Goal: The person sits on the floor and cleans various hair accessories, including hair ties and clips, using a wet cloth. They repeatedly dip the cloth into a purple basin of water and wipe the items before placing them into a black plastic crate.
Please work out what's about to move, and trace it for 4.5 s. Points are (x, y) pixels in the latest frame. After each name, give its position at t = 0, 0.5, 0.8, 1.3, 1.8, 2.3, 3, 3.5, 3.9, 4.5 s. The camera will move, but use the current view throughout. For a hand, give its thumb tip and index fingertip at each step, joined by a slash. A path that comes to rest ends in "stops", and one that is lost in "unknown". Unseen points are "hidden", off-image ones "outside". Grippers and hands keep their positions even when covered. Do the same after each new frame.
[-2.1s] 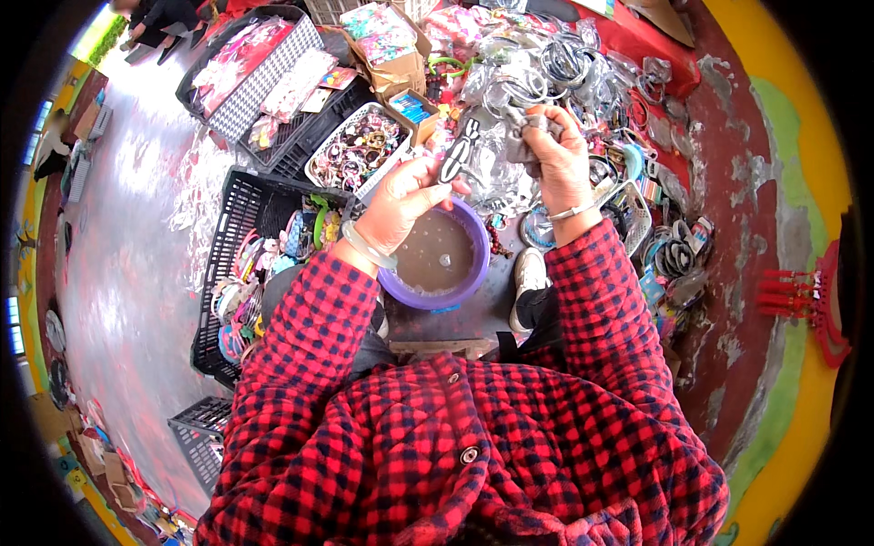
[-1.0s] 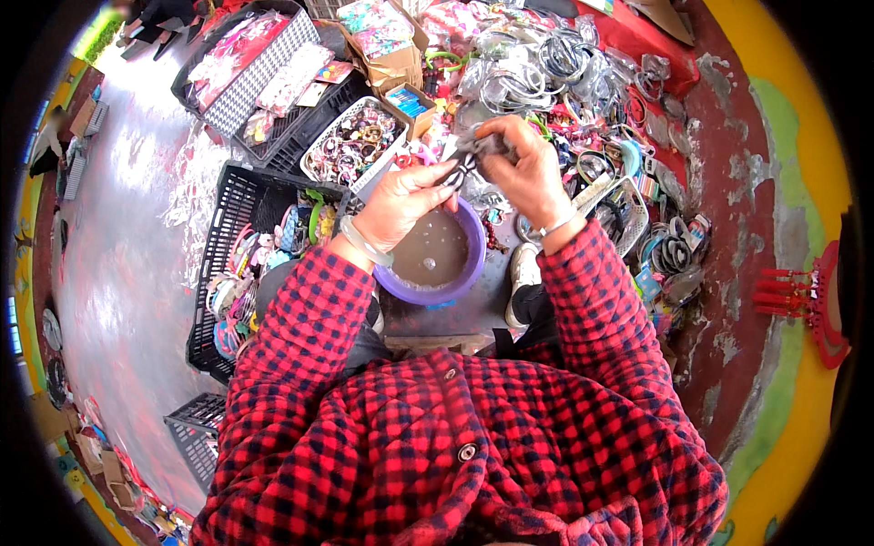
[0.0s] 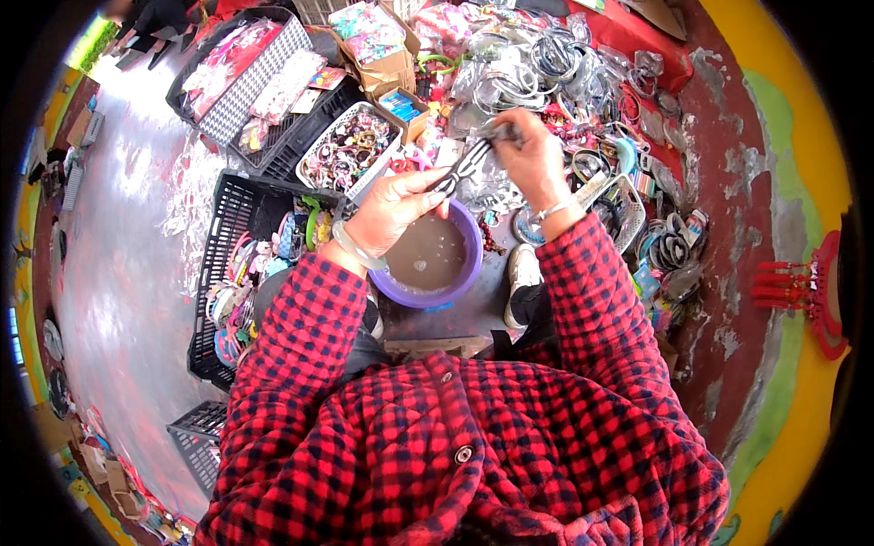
black and white bow hair clip: (462, 168) (452, 165) (453, 157) (441, 159) (434, 154) (435, 170) (460, 163) (407, 149) (388, 153) (379, 152)
grey cleaning cloth: (500, 134) (484, 148) (500, 138) (488, 143) (493, 145) (459, 166) (497, 144) (437, 162) (407, 168) (411, 177)
left hand: (439, 195)/(454, 173) (438, 188)/(451, 172) (434, 188)/(447, 170) (430, 185)/(442, 166) (428, 177)/(440, 159) (436, 182)/(447, 166) (438, 187)/(451, 168) (422, 170)/(435, 151) (391, 148)/(419, 142) (384, 149)/(403, 148)
right hand: (498, 143)/(496, 125) (488, 156)/(479, 140) (495, 145)/(491, 129) (478, 151)/(476, 137) (481, 151)/(484, 140) (460, 162)/(461, 153) (491, 142)/(491, 131) (445, 166)/(438, 143) (430, 187)/(418, 182) (429, 185)/(411, 173)

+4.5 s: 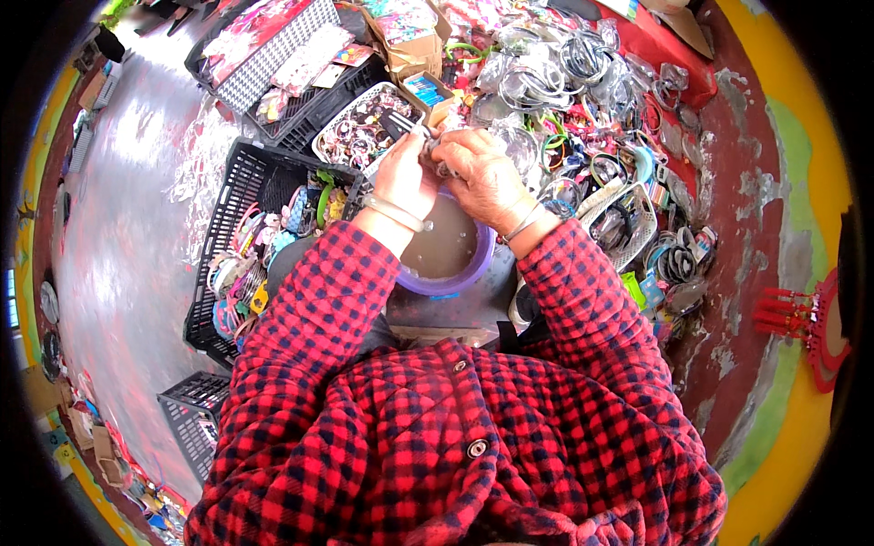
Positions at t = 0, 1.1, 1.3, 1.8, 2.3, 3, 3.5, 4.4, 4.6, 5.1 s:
black and white bow hair clip: (407, 130) (419, 134) (414, 125) (423, 136) (409, 132) (411, 132) (421, 131) (421, 127) (424, 144) (425, 119)
grey cleaning cloth: (440, 158) (493, 147) (448, 148) (459, 169) (466, 170) (462, 164) (464, 150) (460, 153) (468, 153) (522, 127)
left hand: (413, 127)/(432, 129) (396, 109)/(414, 107) (414, 120)/(430, 117) (419, 123)/(432, 122) (380, 111)/(416, 109) (382, 108)/(414, 105) (418, 123)/(435, 115) (420, 124)/(439, 132) (402, 113)/(422, 119) (443, 132)/(453, 131)
right hand: (457, 168)/(440, 154) (491, 158)/(483, 138) (466, 160)/(453, 139) (465, 175)/(453, 161) (475, 174)/(465, 162) (471, 172)/(456, 153) (449, 164)/(456, 133) (451, 175)/(453, 146) (458, 170)/(458, 143) (526, 119)/(524, 103)

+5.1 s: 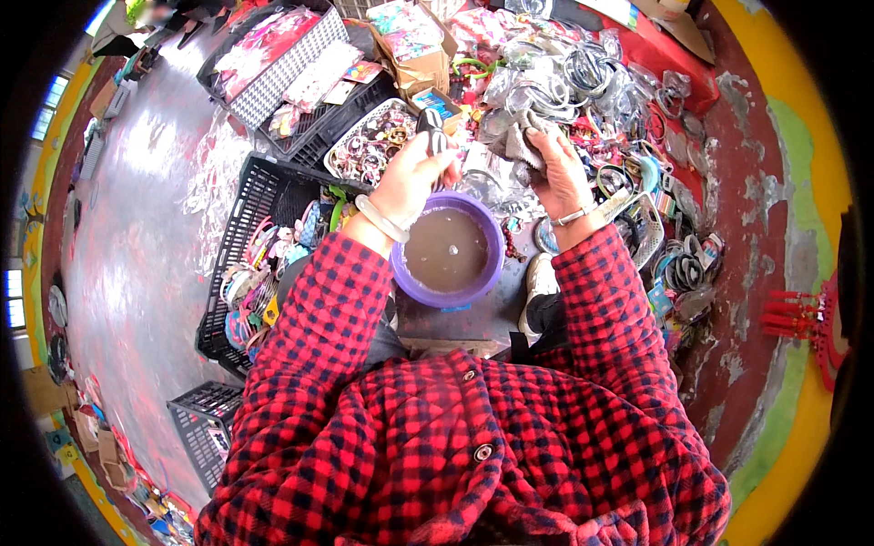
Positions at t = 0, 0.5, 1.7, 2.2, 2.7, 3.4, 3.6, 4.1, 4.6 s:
black and white bow hair clip: (433, 136) hidden (474, 166) (481, 176) (481, 177) (483, 170) (481, 171) (482, 170) (474, 182)
grey cleaning cloth: (526, 142) (486, 164) (497, 166) (501, 164) (500, 168) (508, 165) (509, 163) (503, 168) (493, 186)
left hand: (450, 149)/(459, 148) (472, 192)/(485, 187) (478, 182)/(478, 195) (479, 189)/(482, 198) stops
right hand: (529, 134)/(528, 119) (493, 168)/(490, 147) (497, 168)/(493, 149) (499, 165)/(497, 149) (500, 171)/(495, 154) (505, 169)/(500, 152) (507, 169)/(503, 153) (501, 175)/(495, 157) (494, 183)/(487, 167)

